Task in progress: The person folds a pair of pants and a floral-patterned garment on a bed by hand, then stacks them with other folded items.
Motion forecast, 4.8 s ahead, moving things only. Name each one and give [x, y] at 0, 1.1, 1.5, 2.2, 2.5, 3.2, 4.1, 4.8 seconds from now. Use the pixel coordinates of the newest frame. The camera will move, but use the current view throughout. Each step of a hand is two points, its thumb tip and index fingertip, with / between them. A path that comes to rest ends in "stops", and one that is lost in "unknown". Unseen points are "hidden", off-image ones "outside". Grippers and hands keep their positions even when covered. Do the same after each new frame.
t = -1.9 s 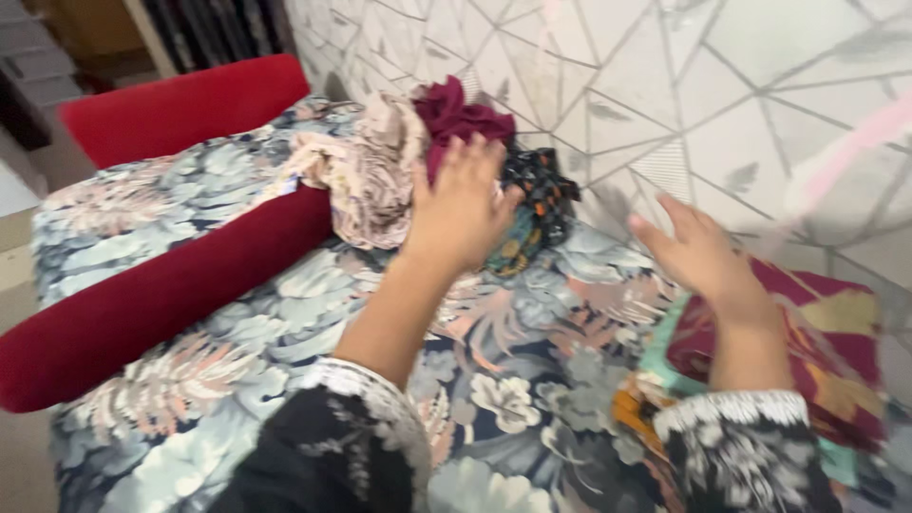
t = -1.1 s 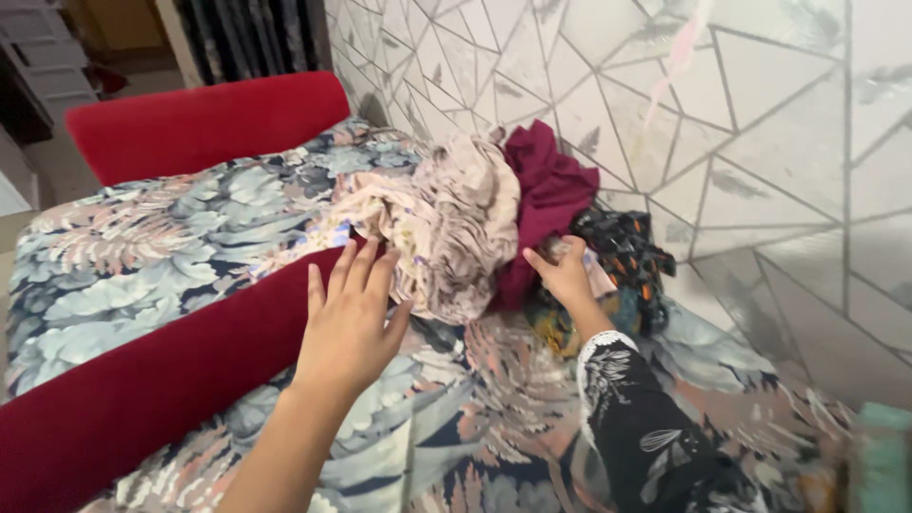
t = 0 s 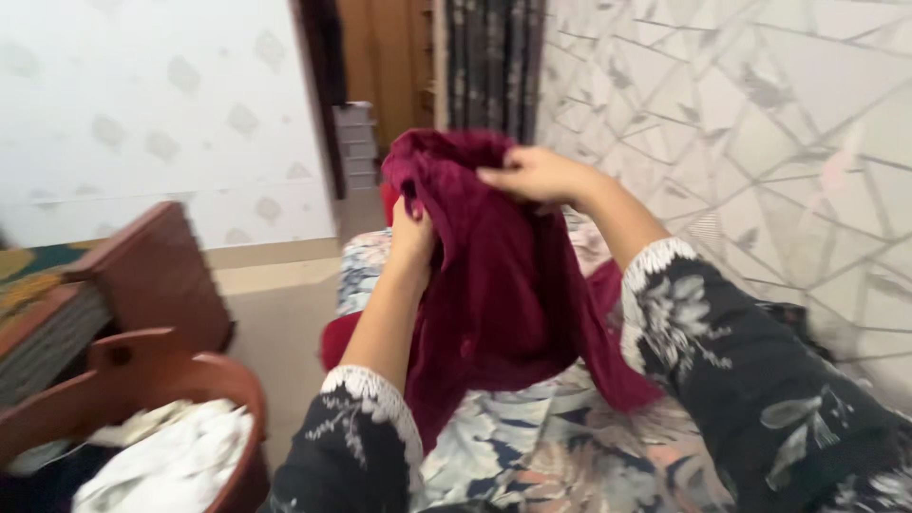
maroon pants: [499, 278] [499, 274] [484, 277] [447, 147] [410, 196] [439, 203] [413, 229] [455, 250]
left hand: [441, 189]/[446, 176] [305, 57]/[322, 66] [181, 95]/[169, 64] [82, 53]/[89, 36] [87, 1]/[129, 18] [138, 14]/outside [151, 68]/[181, 63] [258, 127]/[274, 105]
right hand: [480, 178]/[501, 179] [399, 237]/[408, 199] [523, 230]/[508, 220] outside outside [575, 18]/outside [594, 90]/[606, 89] [634, 61]/[617, 57]

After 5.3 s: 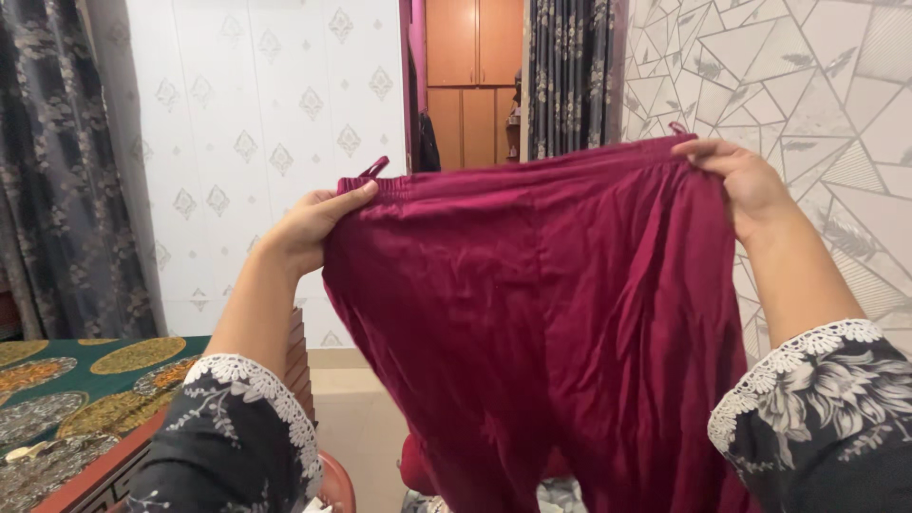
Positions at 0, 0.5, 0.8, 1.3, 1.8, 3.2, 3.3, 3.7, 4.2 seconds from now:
maroon pants: [549, 321] [532, 317] [505, 294] [524, 323] [533, 340] [523, 286] [527, 285] [465, 257] [488, 197]
left hand: [368, 183]/[378, 194] [377, 196]/[380, 211] [340, 144]/[346, 144] [361, 171]/[371, 187] [486, 153]/[499, 167] [403, 21]/[379, 32] [378, 41]/[349, 63] [421, 11]/[417, 27] outside
right hand: [698, 156]/[688, 142] [667, 159]/[669, 135] [680, 161]/[661, 148] [649, 174]/[650, 173] [524, 168]/[503, 155] [591, 173]/[596, 160] [587, 188]/[591, 153] [436, 299]/[456, 297] [487, 260]/[519, 255]

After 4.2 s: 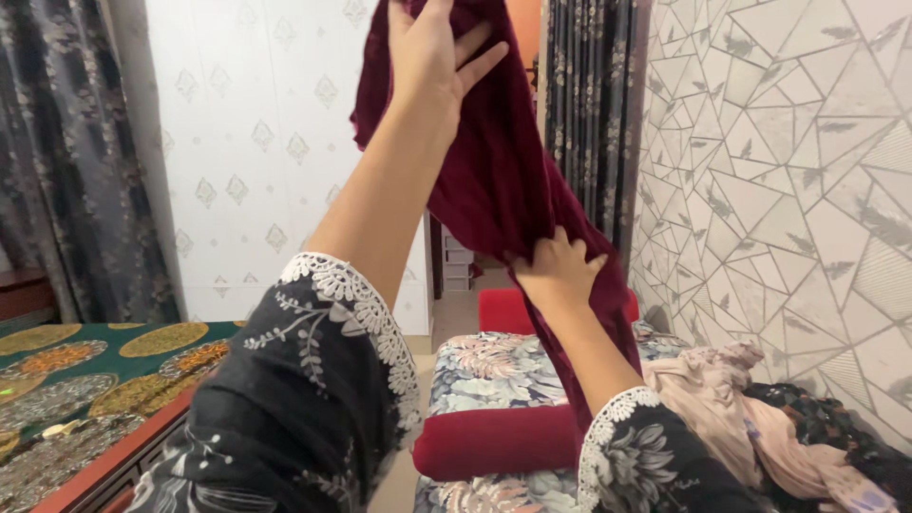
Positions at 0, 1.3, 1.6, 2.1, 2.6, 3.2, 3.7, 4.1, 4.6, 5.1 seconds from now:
maroon pants: [513, 200] [452, 335] [453, 298] [484, 282] [566, 353] [578, 508] outside outside outside outside
left hand: outside [247, 106]/[245, 118] [214, 93]/[211, 117] [242, 134]/[267, 138] [369, 238]/[397, 237] [347, 473]/[346, 472] [435, 510]/[430, 499] [563, 504]/[559, 493] [540, 486]/[542, 476] outside
right hand: [508, 261]/[541, 258] [579, 401]/[569, 398] [593, 319]/[588, 320] [659, 314]/[642, 298] [774, 381]/[770, 355] outside outside outside outside outside

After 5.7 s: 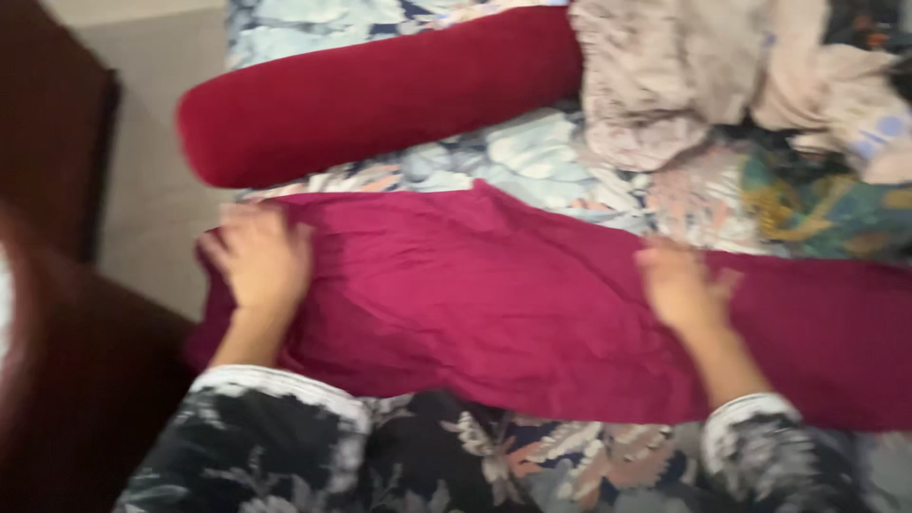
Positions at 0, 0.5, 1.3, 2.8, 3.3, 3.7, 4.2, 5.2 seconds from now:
maroon pants: [542, 306] [485, 303] [458, 296] [503, 329] [536, 333] [505, 319] [512, 317] [524, 324]
left hand: [308, 226]/[263, 198] [173, 234]/[182, 239] [212, 290]/[205, 279] [212, 323]/[214, 319] [394, 300]/[378, 255] [343, 255]/[317, 218] [544, 315]/[540, 265] [543, 312]/[537, 260]
right hand: [644, 260]/[642, 250] [515, 195]/[524, 199] [434, 268]/[436, 220] [533, 334]/[516, 325] [513, 289]/[533, 244] [796, 296]/[848, 276] [858, 286]/[882, 265] outside/[907, 332]

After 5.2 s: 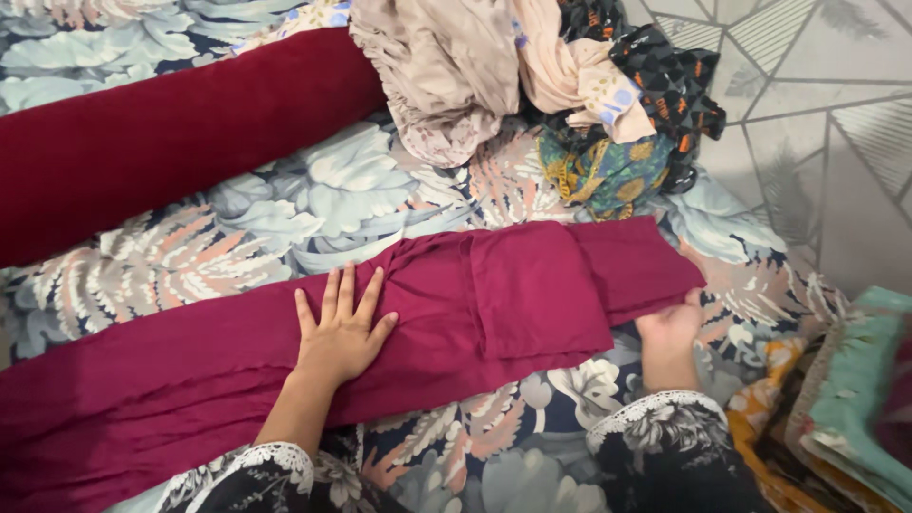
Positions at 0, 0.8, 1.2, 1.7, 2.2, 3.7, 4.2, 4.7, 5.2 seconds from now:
maroon pants: [385, 335] [324, 351] [325, 360] [286, 374] [279, 377] [325, 359] [358, 349] [375, 325] [324, 350]
left hand: [394, 318]/[378, 270] [394, 316]/[376, 268] [432, 330]/[414, 285] [382, 278]/[401, 275] [441, 323]/[437, 280] [369, 312]/[350, 282] [336, 304]/[327, 298] [232, 300]/[288, 295] [281, 330]/[284, 351]
right hand: [697, 275]/[680, 251] [556, 268]/[573, 273] [591, 251]/[590, 233] [381, 365]/[390, 308] [449, 339]/[449, 289] [386, 329]/[384, 273] [471, 292]/[485, 278] [440, 243]/[454, 203] [267, 405]/[250, 404]

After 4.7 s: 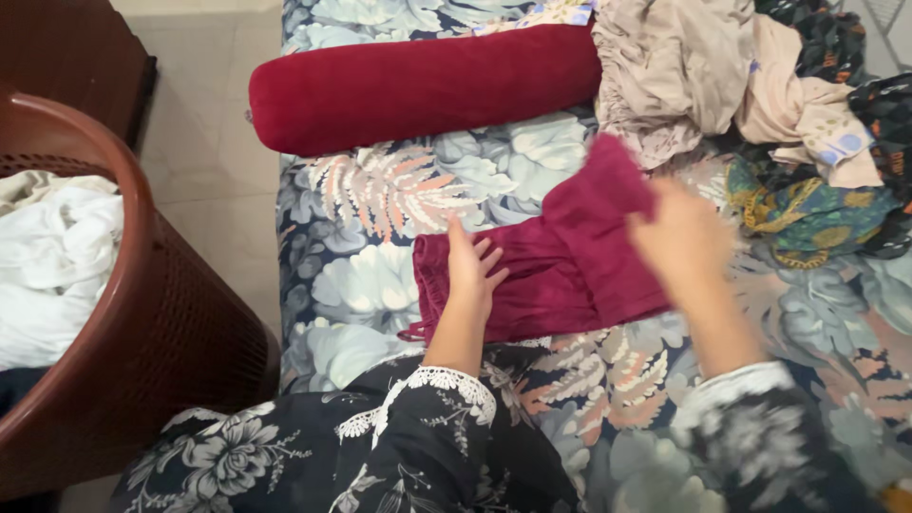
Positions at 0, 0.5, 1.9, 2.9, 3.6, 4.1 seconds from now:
maroon pants: [549, 271] [517, 271] [489, 260] [695, 292] [861, 360] [844, 354]
left hand: [449, 217]/[473, 232] [477, 250]/[469, 269] [413, 258]/[394, 272] [645, 214]/[656, 234] [790, 334]/[779, 293] [790, 362]/[810, 326]
right hand: [632, 217]/[655, 188] [477, 290]/[466, 286] [598, 271]/[597, 261] [774, 286]/[731, 264] outside [805, 340]/[864, 332]

